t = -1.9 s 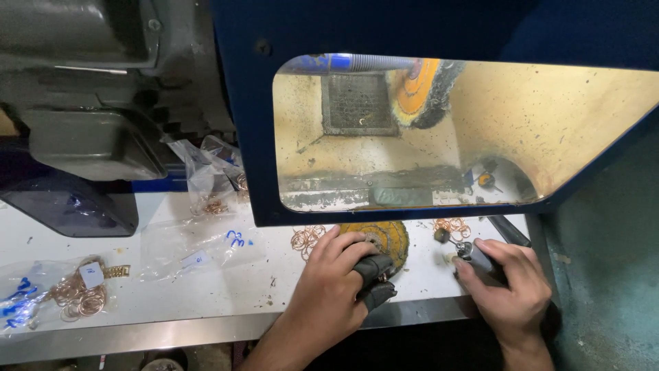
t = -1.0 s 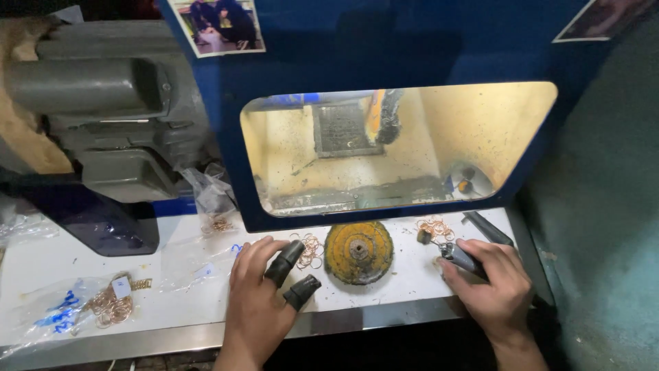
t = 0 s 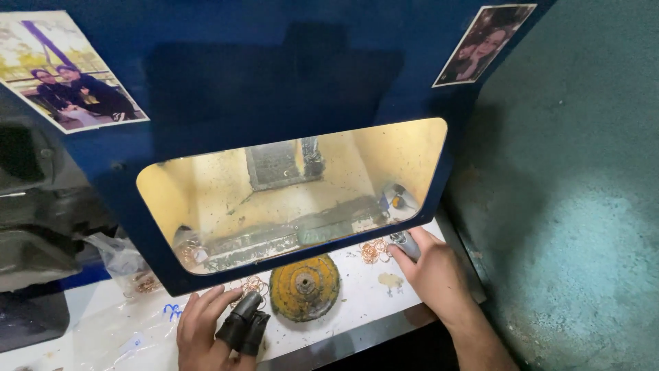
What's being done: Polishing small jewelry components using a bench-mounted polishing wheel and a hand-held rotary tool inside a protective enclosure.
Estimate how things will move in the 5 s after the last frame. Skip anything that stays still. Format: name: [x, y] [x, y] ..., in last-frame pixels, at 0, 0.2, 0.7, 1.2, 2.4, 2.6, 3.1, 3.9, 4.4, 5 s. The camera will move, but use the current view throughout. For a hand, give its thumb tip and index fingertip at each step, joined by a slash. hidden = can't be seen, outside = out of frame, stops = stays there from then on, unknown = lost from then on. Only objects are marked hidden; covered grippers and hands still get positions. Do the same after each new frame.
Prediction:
grey hand-held rotary tool: [407, 244] [399, 245] [410, 241] [371, 280] [362, 281] [374, 278] [380, 287] [346, 307] [378, 290] [413, 257]
small copper ring: hidden hidden hidden [348, 293] [338, 287] [348, 282] [352, 291] [321, 319] [319, 315] [321, 313]
left hand: [256, 328]/[242, 294] [263, 328]/[246, 301] [263, 334]/[248, 303] [259, 323]/[247, 298] [289, 349]/[291, 289] [314, 346]/[309, 291] [299, 301]/[292, 249] [307, 335]/[311, 305] [317, 330]/[313, 305] [321, 325]/[310, 313]
right hand: [389, 250]/[397, 232] [384, 248]/[385, 223] [392, 246]/[397, 221] [352, 295]/[346, 273] [343, 291]/[346, 267] [354, 287]/[360, 261] [357, 298]/[365, 277] [326, 318]/[339, 299] [356, 295]/[367, 281] [393, 267]/[405, 242]

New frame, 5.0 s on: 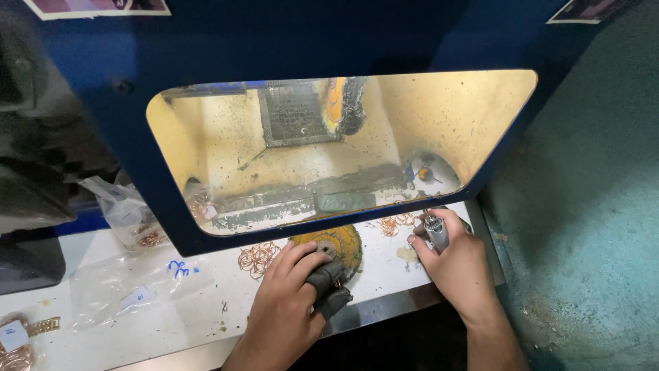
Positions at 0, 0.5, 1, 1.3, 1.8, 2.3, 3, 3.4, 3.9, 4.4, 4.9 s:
grey hand-held rotary tool: [437, 233] [446, 236] [440, 239] [432, 242] [384, 274] [390, 278] [383, 284] [376, 282] [384, 273] [375, 264] [378, 260]
small copper ring: hidden hidden [408, 245] [410, 248] [352, 274] [351, 277] [347, 281] [343, 283] [347, 279] hidden hidden
left hand: [337, 295]/[326, 281] [327, 298]/[328, 280] [321, 299]/[331, 271] [316, 302]/[329, 277] [313, 307]/[324, 283] [316, 305]/[325, 283] [317, 301]/[327, 283] [316, 301]/[326, 286] [315, 305]/[327, 288] stops
right hand: [414, 241]/[429, 217] [426, 240]/[438, 213] [419, 245]/[431, 220] [413, 251]/[423, 222] [355, 285]/[373, 260] [360, 284]/[378, 265] [352, 291]/[370, 272] [347, 291]/[365, 267] [357, 281]/[373, 258] [344, 284]/[362, 253] [345, 284]/[364, 251]

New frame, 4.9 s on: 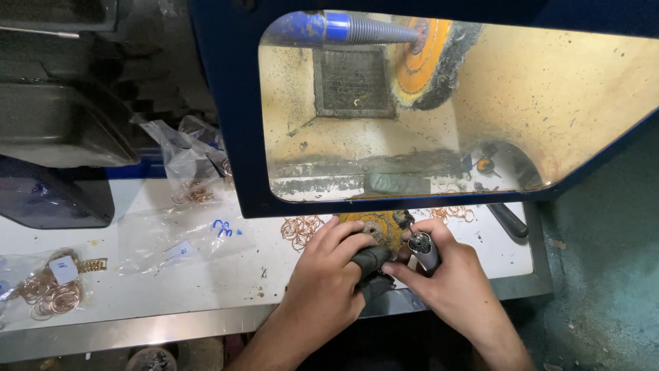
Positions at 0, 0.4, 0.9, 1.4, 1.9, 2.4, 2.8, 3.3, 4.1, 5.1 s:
grey hand-held rotary tool: [424, 250] [425, 251] [424, 250] [425, 253] [418, 259] [420, 259] [425, 254] [431, 245] [440, 227] [435, 266]
left hand: [351, 285]/[362, 271] [351, 286]/[366, 269] [351, 282]/[369, 264] [349, 282]/[364, 270] [352, 288]/[360, 278] [351, 290]/[355, 282] [349, 290]/[355, 283] [355, 292]/[359, 282] [360, 286]/[369, 266] [356, 283]/[376, 264]
right hand: [386, 270]/[410, 239] [385, 270]/[411, 243] [385, 271]/[409, 241] [385, 272]/[408, 246] [388, 274]/[407, 249] [389, 270]/[406, 250] [386, 273]/[412, 238] [417, 252]/[429, 223] [422, 229]/[445, 213] [411, 271]/[427, 252]

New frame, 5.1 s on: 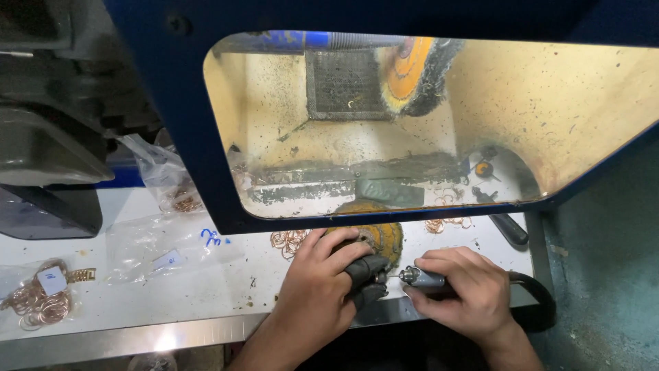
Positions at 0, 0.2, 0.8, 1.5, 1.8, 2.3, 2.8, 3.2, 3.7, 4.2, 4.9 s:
left hand: [345, 295]/[366, 275] [347, 293]/[366, 275] [349, 295]/[369, 274] [350, 291]/[372, 272] [352, 290]/[374, 271] [349, 295]/[378, 266] [352, 289]/[375, 270] [347, 294]/[372, 270] [347, 293]/[368, 277] [356, 287]/[380, 266] [346, 295]/[365, 277]

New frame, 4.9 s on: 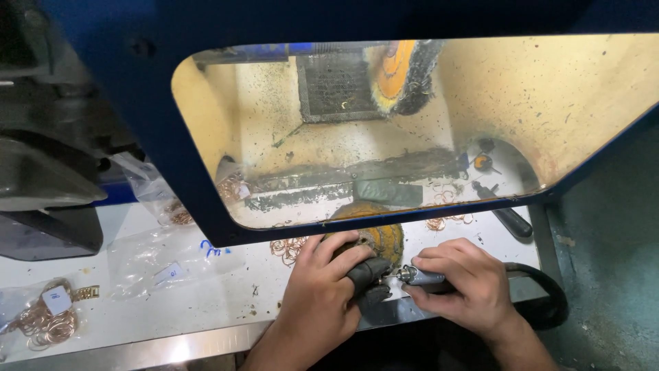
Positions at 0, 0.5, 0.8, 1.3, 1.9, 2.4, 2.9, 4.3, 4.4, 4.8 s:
grey hand-held rotary tool: [425, 276] [425, 277] [425, 275] [425, 277] [426, 276] [451, 274] [472, 257] [488, 217] [491, 217] [448, 254]
left hand: [347, 299]/[365, 279] [347, 298]/[366, 280] [350, 296]/[376, 270] [348, 296]/[370, 275] [348, 298]/[377, 270] [352, 299]/[367, 282] [356, 302]/[375, 283] [327, 309]/[328, 280] [327, 324]/[328, 284] [346, 310]/[334, 280]
right hand: [404, 285]/[417, 263] [404, 284]/[418, 263] [404, 284]/[417, 260] [405, 288]/[418, 263] [405, 287]/[418, 262] [431, 282]/[447, 259] [452, 260]/[475, 248] [473, 222]/[484, 205] [473, 222]/[485, 207] [422, 258]/[423, 251]

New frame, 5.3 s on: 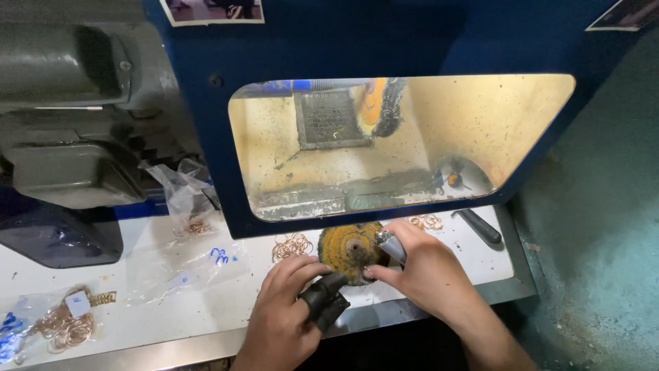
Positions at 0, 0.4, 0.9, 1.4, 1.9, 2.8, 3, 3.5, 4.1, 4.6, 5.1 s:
grey hand-held rotary tool: [392, 246] [394, 238] [395, 250] [402, 247] [428, 250] [462, 218] [452, 220] [453, 220] [440, 243] [415, 242] [408, 251]
small copper ring: hidden hidden hidden hidden hidden hidden hidden hidden [401, 253] [388, 250] [388, 254]
left hand: [324, 303]/[326, 283] [363, 289]/[360, 270] [362, 293]/[363, 268] [361, 293]/[352, 260] [365, 295]/[356, 282] [352, 297]/[353, 282] [357, 296]/[349, 288] [362, 296]/[353, 287] [365, 294]/[354, 282] [370, 293]/[356, 280] [360, 296]/[357, 280]
right hand: [368, 275]/[381, 241] [372, 271]/[385, 225] [365, 278]/[385, 242] [368, 280]/[388, 232] [398, 257]/[414, 233] [444, 221]/[454, 202] [433, 226]/[443, 202] [436, 223]/[454, 226] [410, 254]/[416, 237] [388, 253]/[396, 237] [395, 259]/[389, 241]

